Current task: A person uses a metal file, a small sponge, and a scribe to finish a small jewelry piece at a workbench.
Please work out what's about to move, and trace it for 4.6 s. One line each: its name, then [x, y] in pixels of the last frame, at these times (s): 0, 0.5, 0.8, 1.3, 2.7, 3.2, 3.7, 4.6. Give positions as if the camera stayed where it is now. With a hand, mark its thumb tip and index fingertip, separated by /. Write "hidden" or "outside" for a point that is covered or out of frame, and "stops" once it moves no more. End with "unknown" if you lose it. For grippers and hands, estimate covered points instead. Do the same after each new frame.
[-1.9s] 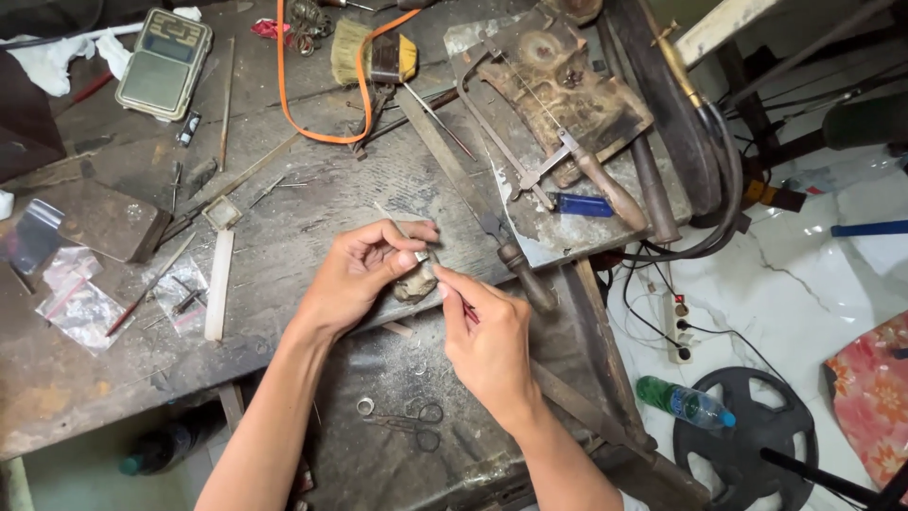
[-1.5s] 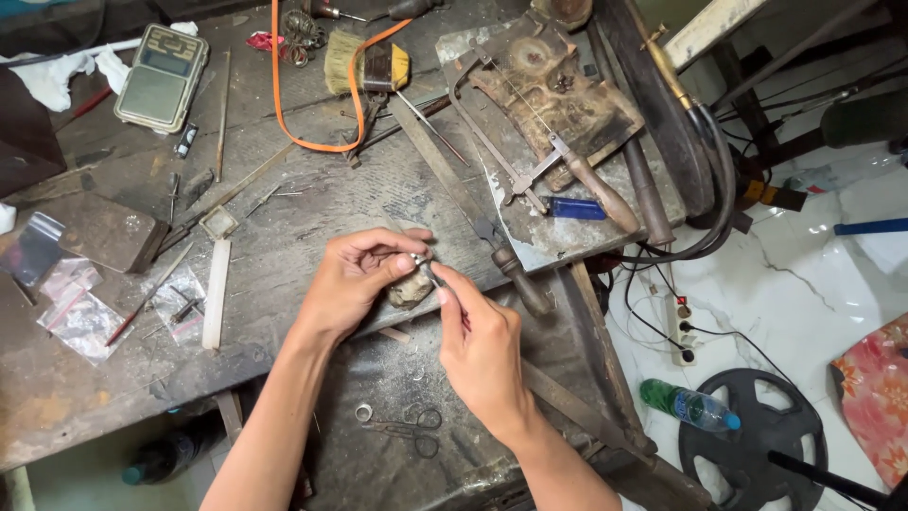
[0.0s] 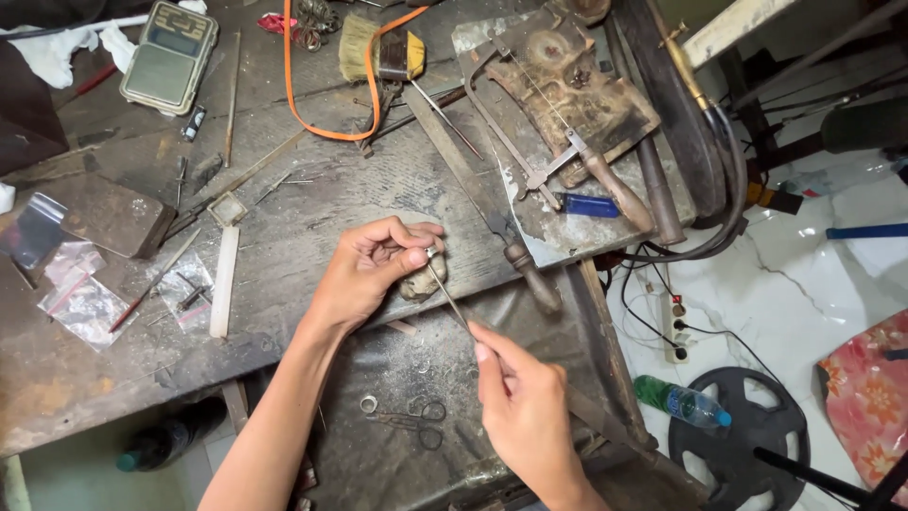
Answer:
thin metal file with red handle: [454, 305] [446, 275] [453, 302] [435, 261] [444, 267] [454, 277] [444, 270] [444, 266]
left hand: [429, 255]/[412, 258] [431, 258]/[419, 262] [430, 256]/[414, 261] [430, 259]/[417, 258] [430, 253]/[437, 236] [428, 257]/[439, 242] [428, 252]/[406, 212] [426, 250]/[404, 217]
right hand: [478, 355]/[469, 324] [457, 310]/[449, 286] [472, 352]/[462, 322] [447, 302]/[444, 273] [470, 300]/[453, 270] [476, 306]/[467, 280] [467, 309]/[458, 284] [467, 296]/[456, 279]

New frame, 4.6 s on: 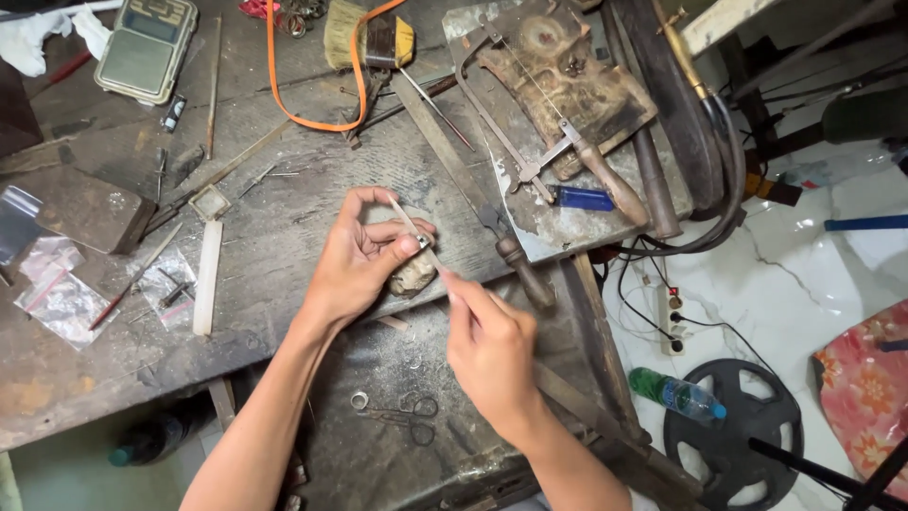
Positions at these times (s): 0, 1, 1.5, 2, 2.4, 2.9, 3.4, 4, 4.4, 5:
thin metal file with red handle: [433, 260] [441, 276] [450, 292] [451, 285] [437, 262] [441, 271] [450, 287] [439, 262] [438, 260] [420, 240]
left hand: [415, 243]/[393, 209] [419, 243]/[398, 210] [419, 240]/[402, 212] [417, 239]/[403, 212] [418, 244]/[386, 179] [423, 247]/[433, 237] [427, 250]/[431, 224] [422, 245]/[384, 204] [421, 244]/[386, 208] [419, 239]/[380, 197]
right hand: [457, 291]/[445, 274] [463, 314]/[452, 288] [479, 340]/[468, 315] [475, 331]/[467, 303] [475, 310]/[451, 274] [464, 314]/[452, 282] [471, 336]/[463, 305] [465, 310]/[456, 282] [464, 307]/[454, 282] [447, 279]/[428, 257]

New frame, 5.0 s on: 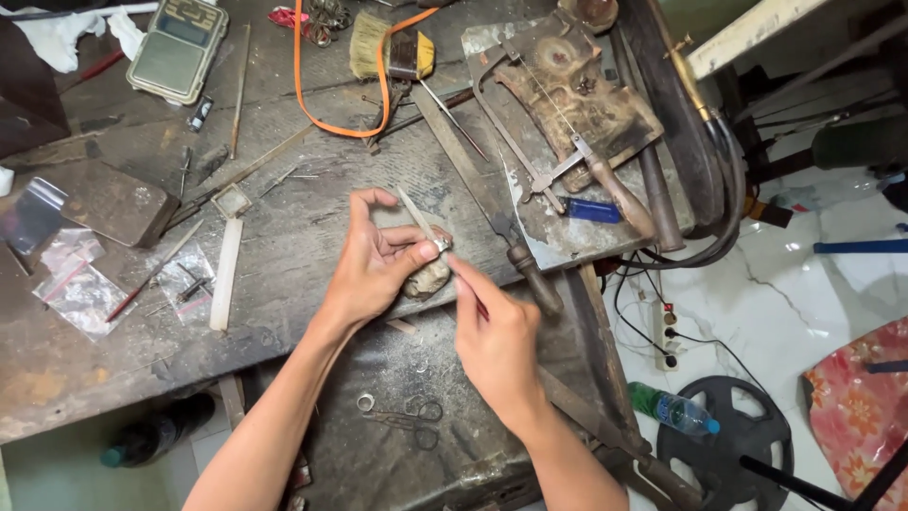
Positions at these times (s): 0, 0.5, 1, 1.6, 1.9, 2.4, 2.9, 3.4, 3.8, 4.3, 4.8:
thin metal file with red handle: [438, 246] [460, 284] [472, 302] [443, 245] [467, 290] [452, 263] [449, 252] [457, 272] stops
left hand: [436, 246]/[398, 204] [435, 248]/[396, 224] [435, 246]/[395, 228] [434, 245]/[401, 223] [437, 248]/[398, 232] [435, 243]/[397, 231] [435, 246]/[403, 230] [444, 252]/[455, 231] [444, 254]/[457, 244] stops
right hand: [463, 284]/[445, 262] [480, 328]/[474, 294] [496, 345]/[486, 320] [469, 284]/[452, 262] [490, 334]/[481, 310] [474, 305]/[465, 282] [470, 295]/[463, 266] [481, 312]/[466, 280] stops

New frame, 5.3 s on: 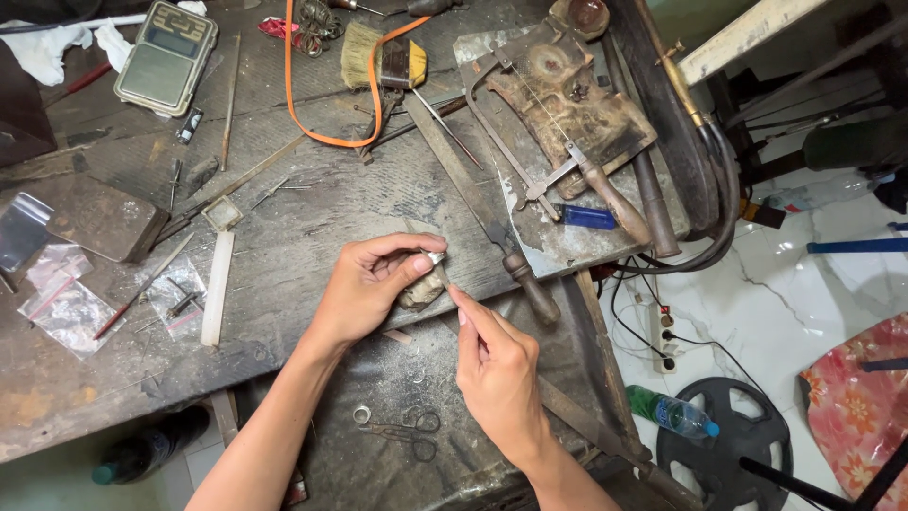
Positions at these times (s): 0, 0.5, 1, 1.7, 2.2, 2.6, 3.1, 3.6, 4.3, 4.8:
thin metal file with red handle: [444, 280] [444, 280] [444, 280] [445, 280] [459, 304] [449, 286] [459, 303] [460, 307] [443, 276] [453, 296]
left hand: [430, 261]/[442, 249] [430, 261]/[443, 248] [431, 263]/[443, 248] [433, 262]/[444, 248] [434, 262]/[443, 249] [432, 263]/[443, 248] [434, 264]/[439, 255] [433, 267]/[436, 258] [428, 265]/[397, 216] [428, 261]/[395, 224]
right hand: [465, 317]/[453, 289] [462, 317]/[452, 286] [464, 317]/[453, 289] [463, 320]/[452, 290] [456, 326]/[454, 286] [467, 320]/[456, 289] [485, 352]/[475, 319] [484, 353]/[476, 323] [457, 311]/[452, 286] [474, 346]/[471, 315]

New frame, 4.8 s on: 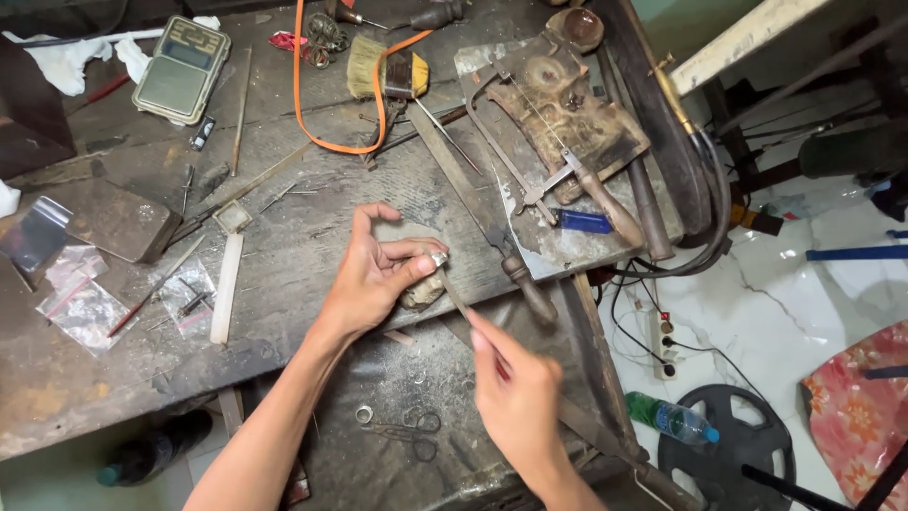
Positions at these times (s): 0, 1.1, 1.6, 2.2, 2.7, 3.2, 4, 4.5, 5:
thin metal file with red handle: [454, 295] [439, 257] [443, 266] [461, 302] [454, 287] [442, 265] [444, 281] [437, 268] [446, 284]
left hand: [430, 262]/[399, 227] [431, 259]/[399, 235] [433, 263]/[401, 234] [430, 260]/[394, 240] [430, 261]/[395, 241] [430, 262]/[395, 243] [427, 267]/[391, 248] [426, 262]/[394, 235] [424, 260]/[388, 241]
right hand: [475, 343]/[471, 313] [462, 292]/[455, 268] [465, 300]/[450, 278] [479, 348]/[475, 319] [466, 325]/[467, 298] [457, 302]/[452, 276] [458, 326]/[455, 293] [456, 311]/[444, 284] [460, 334]/[453, 300]

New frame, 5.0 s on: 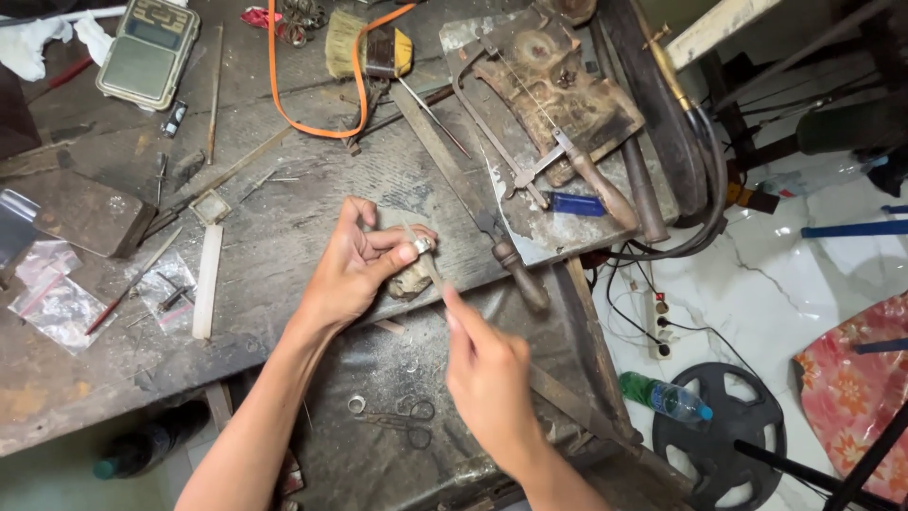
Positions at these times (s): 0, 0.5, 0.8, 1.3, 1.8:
thin metal file with red handle: [434, 275] [448, 301] [430, 263] [440, 286] [446, 301]
right hand: [449, 326]/[442, 291] [468, 348]/[461, 317] [444, 308]/[439, 276] [456, 333]/[448, 303] [464, 351]/[460, 317]

